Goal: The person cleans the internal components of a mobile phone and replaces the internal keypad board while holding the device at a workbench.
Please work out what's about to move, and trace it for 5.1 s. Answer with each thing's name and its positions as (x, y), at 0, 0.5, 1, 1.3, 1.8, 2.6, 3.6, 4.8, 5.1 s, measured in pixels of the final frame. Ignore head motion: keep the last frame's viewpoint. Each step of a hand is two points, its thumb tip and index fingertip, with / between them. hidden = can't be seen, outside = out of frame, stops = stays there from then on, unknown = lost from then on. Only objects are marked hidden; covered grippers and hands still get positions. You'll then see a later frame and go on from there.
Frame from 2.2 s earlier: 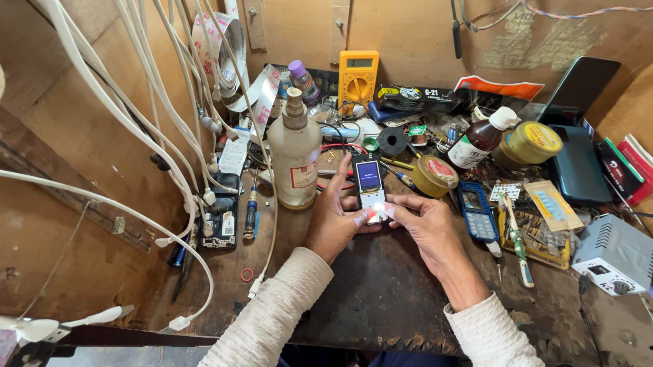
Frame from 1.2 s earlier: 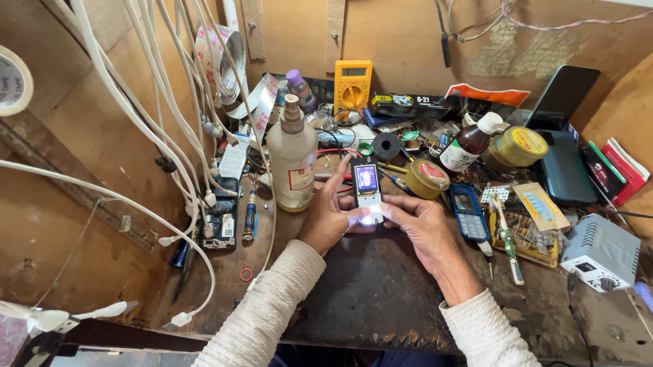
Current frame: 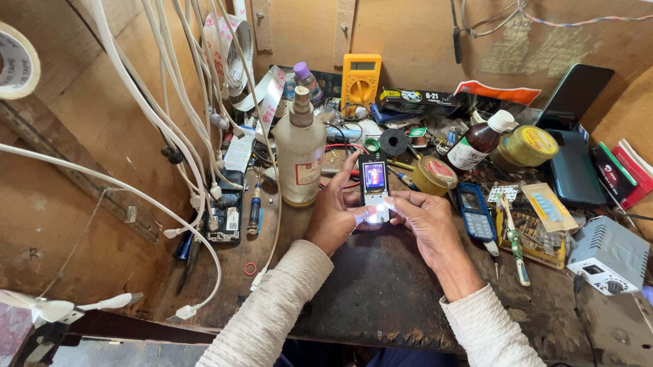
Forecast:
left hand: (381, 211)/(358, 149) (380, 211)/(359, 150) (380, 212)/(359, 150) (379, 211)/(358, 150) (373, 210)/(358, 150) (365, 217)/(359, 148) stops

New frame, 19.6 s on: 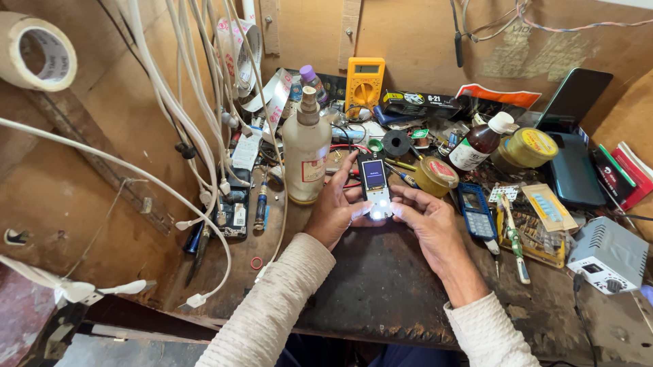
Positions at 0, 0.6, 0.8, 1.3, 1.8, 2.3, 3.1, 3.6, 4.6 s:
black keypad phone with lit screen and no front cover: (374, 187) (380, 206) (381, 209) (381, 210) (381, 209) (382, 209) (382, 210) (382, 211) (385, 214)
left hand: (373, 206)/(358, 151) (364, 200)/(345, 169) (367, 220)/(358, 169) (376, 220)/(369, 172) (376, 219)/(367, 175) (379, 218)/(368, 172) (377, 220)/(367, 173) (378, 221)/(374, 178) (381, 222)/(385, 192)
right hand: (394, 209)/(392, 188) (383, 234)/(396, 208) (387, 234)/(397, 206) (410, 218)/(407, 214) (410, 218)/(406, 214) (403, 213)/(401, 211) (404, 213)/(400, 210) (397, 212)/(401, 212) (396, 217)/(401, 214)

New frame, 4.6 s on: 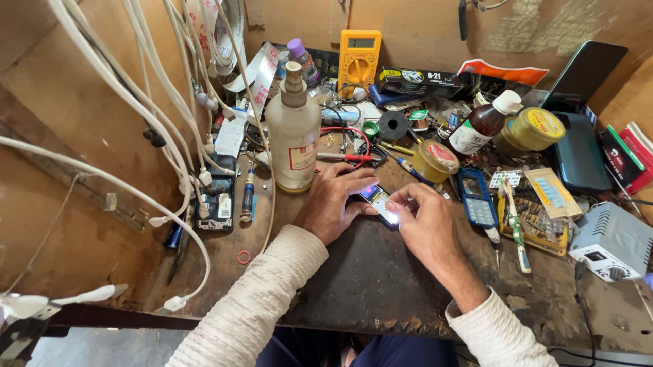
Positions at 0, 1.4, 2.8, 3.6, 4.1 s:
left hand: (374, 211)/(378, 178) (374, 221)/(371, 179) (373, 229)/(391, 204) stops
right hand: (390, 205)/(395, 202) (390, 224)/(411, 186) (471, 184)/(471, 179) (456, 174)/(464, 171) (457, 171)/(462, 167)

